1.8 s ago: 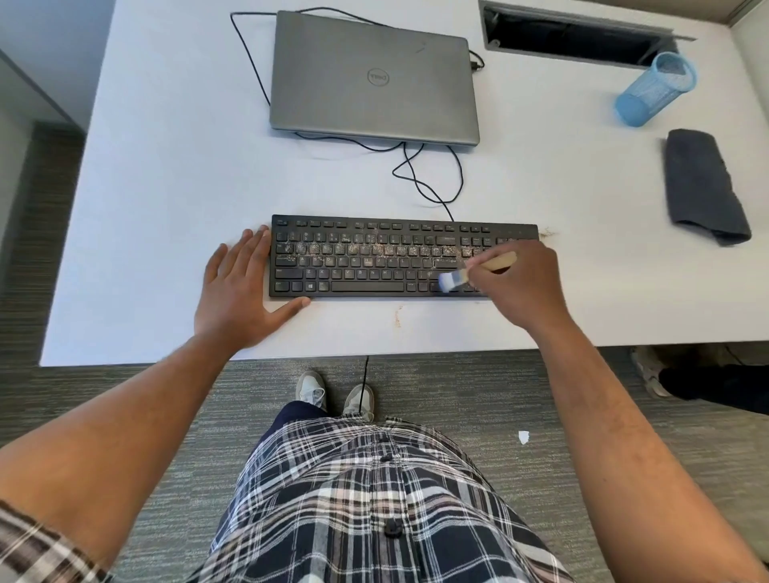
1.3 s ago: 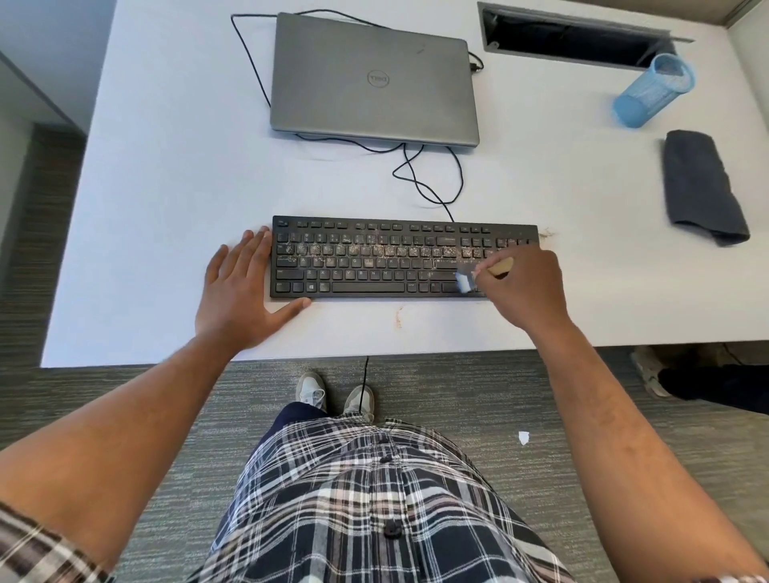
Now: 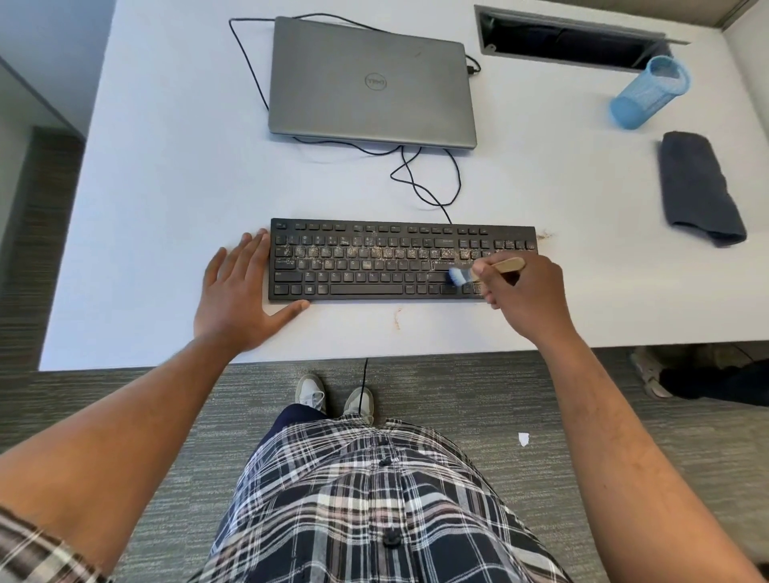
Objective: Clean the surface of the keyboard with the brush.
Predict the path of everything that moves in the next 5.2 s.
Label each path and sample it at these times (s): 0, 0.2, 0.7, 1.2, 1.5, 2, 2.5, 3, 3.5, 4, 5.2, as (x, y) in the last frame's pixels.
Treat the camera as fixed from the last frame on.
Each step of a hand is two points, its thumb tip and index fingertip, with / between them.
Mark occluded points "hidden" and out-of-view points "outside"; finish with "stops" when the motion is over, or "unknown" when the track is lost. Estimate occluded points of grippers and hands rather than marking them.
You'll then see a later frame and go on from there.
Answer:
small wooden-handled brush: (484, 270) (469, 270) (457, 282) (455, 247) (447, 251) (447, 279) (446, 246) (439, 263) (455, 246) (450, 259) (452, 239)
right hand: (478, 263)/(477, 266) (459, 258)/(460, 268) (451, 281)/(446, 281) (452, 241)/(444, 251) (447, 246)/(432, 256) (440, 275)/(438, 276) (444, 246)/(441, 250) (436, 259)/(434, 264) (452, 242)/(448, 249) (451, 253)/(446, 261) (451, 236)/(446, 242)

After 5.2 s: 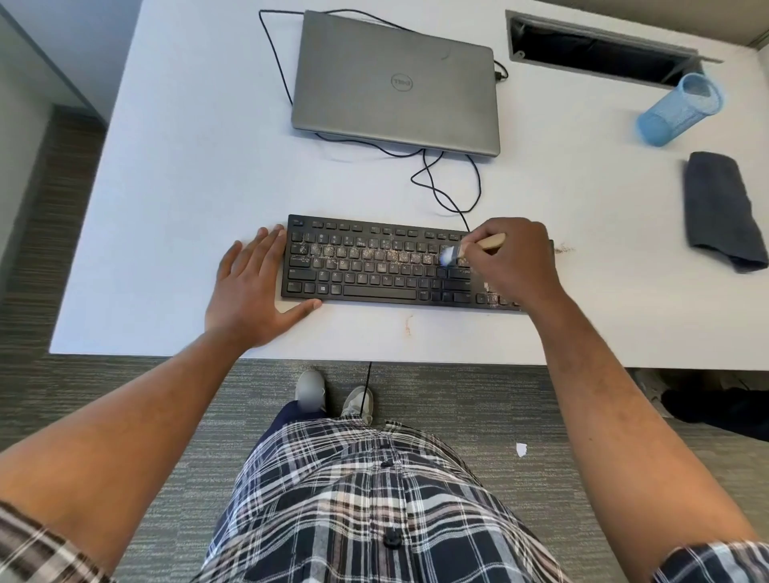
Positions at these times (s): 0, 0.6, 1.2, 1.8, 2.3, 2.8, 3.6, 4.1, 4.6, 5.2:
small wooden-handled brush: (471, 249) (469, 250) (459, 245) (449, 251) (453, 242) (443, 257) (462, 256) (481, 251) (483, 254) (469, 254)
right hand: (471, 246)/(465, 251) (468, 246)/(462, 252) (457, 241)/(450, 246) (445, 247)/(441, 252) (449, 238)/(443, 243) (438, 251)/(435, 258) (453, 262)/(448, 258) (482, 246)/(475, 248) (482, 250)/(476, 253) (467, 243)/(467, 255)

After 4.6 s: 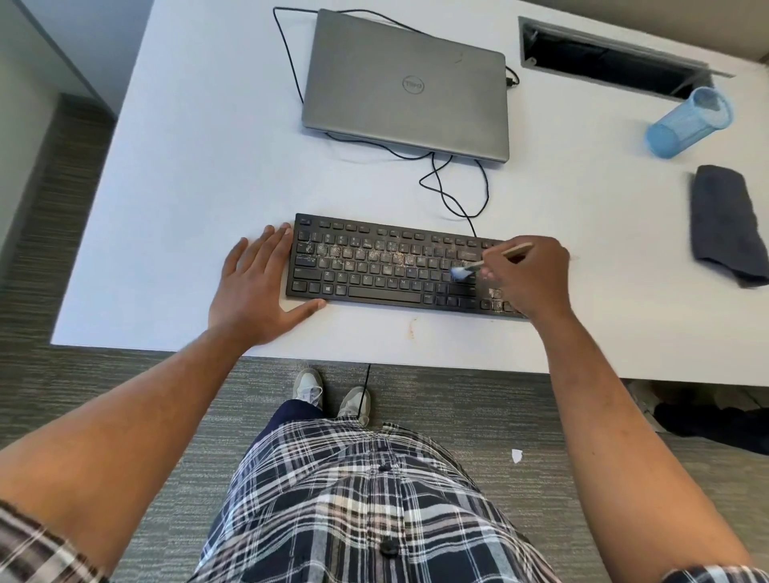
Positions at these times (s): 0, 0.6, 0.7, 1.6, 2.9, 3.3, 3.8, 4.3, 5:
small wooden-handled brush: (490, 260) (477, 259) (475, 252) (476, 250) (470, 255) (476, 271) (485, 253) (468, 241) (472, 261)
right hand: (489, 256)/(484, 259) (475, 249)/(475, 261) (471, 245)/(469, 255) (471, 245)/(471, 253) (467, 247)/(464, 257) (467, 270)/(464, 272) (478, 256)/(470, 258) (471, 248)/(459, 249) (467, 268)/(462, 265)

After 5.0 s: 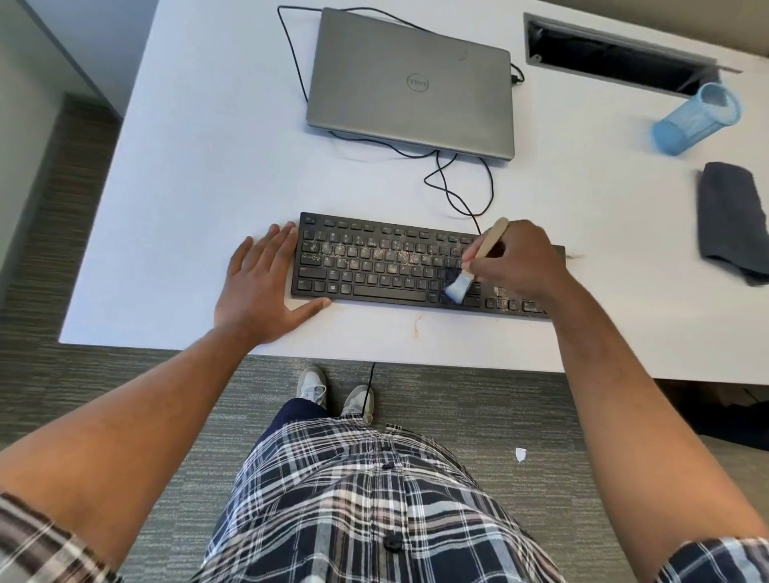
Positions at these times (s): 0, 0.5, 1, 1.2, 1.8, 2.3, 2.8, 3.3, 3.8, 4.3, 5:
small wooden-handled brush: (477, 260) (475, 271) (479, 259) (505, 254) (499, 255) (505, 264) (509, 270) (512, 288) (479, 287) (419, 273) (352, 264)
right hand: (472, 266)/(467, 264) (471, 278)/(467, 274) (474, 261)/(470, 258) (501, 254)/(494, 254) (493, 255)/(488, 254) (502, 265)/(494, 261) (507, 272)/(495, 271) (508, 290)/(498, 288) (470, 287)/(465, 285) (410, 276)/(410, 272) (343, 263)/(338, 263)

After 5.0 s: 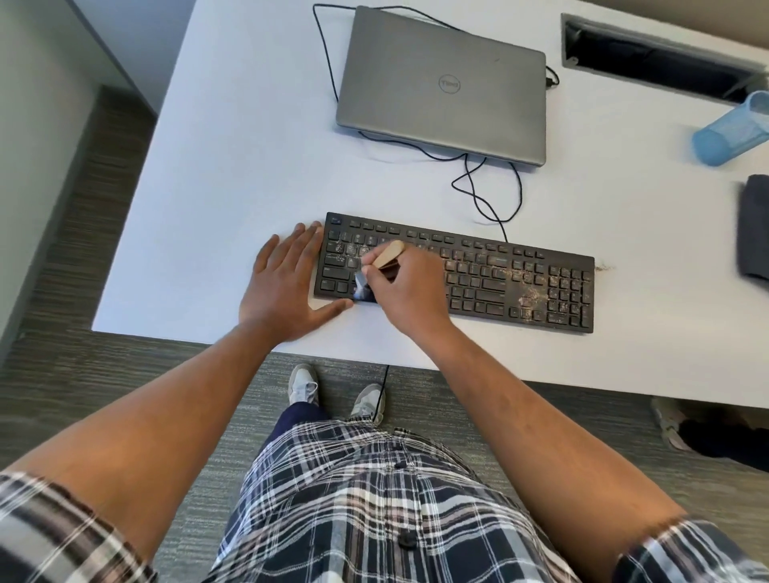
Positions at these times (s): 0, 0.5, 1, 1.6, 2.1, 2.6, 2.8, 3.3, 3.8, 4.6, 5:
small wooden-handled brush: (377, 267) (355, 257) (367, 267) (381, 261) (386, 248) (368, 236) (337, 239) (356, 231) (359, 237) (376, 236) (341, 223)
left hand: (348, 297)/(316, 227) (346, 295)/(315, 227) (346, 296)/(314, 227) (344, 298)/(317, 211) stops
right hand: (368, 265)/(364, 265) (348, 260)/(346, 255) (357, 265)/(356, 261) (377, 254)/(373, 255) (374, 237)/(376, 247) (360, 225)/(355, 237) (325, 228)/(320, 237) (351, 217)/(346, 229) (352, 226)/(349, 240) (367, 221)/(366, 241) (330, 209)/(334, 225)

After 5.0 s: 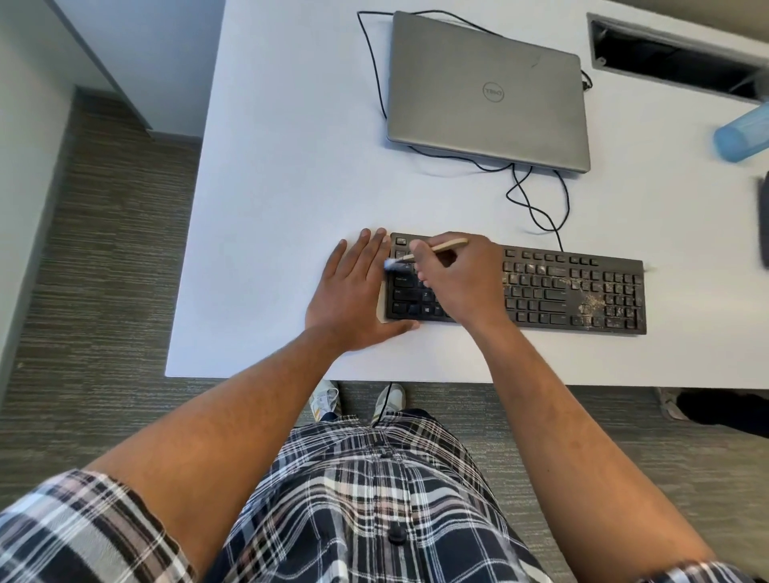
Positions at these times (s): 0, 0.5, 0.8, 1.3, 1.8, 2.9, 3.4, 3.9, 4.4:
small wooden-handled brush: (425, 251) (438, 253) (430, 263) (426, 247) (422, 239) (438, 219) (447, 240) (430, 258) (434, 262)
right hand: (416, 238)/(415, 253) (429, 239)/(426, 255) (423, 261)/(416, 265) (422, 247)/(416, 252) (414, 234)/(410, 236) (434, 218)/(426, 219) (442, 233)/(436, 238) (424, 255)/(419, 260) (429, 260)/(425, 265)

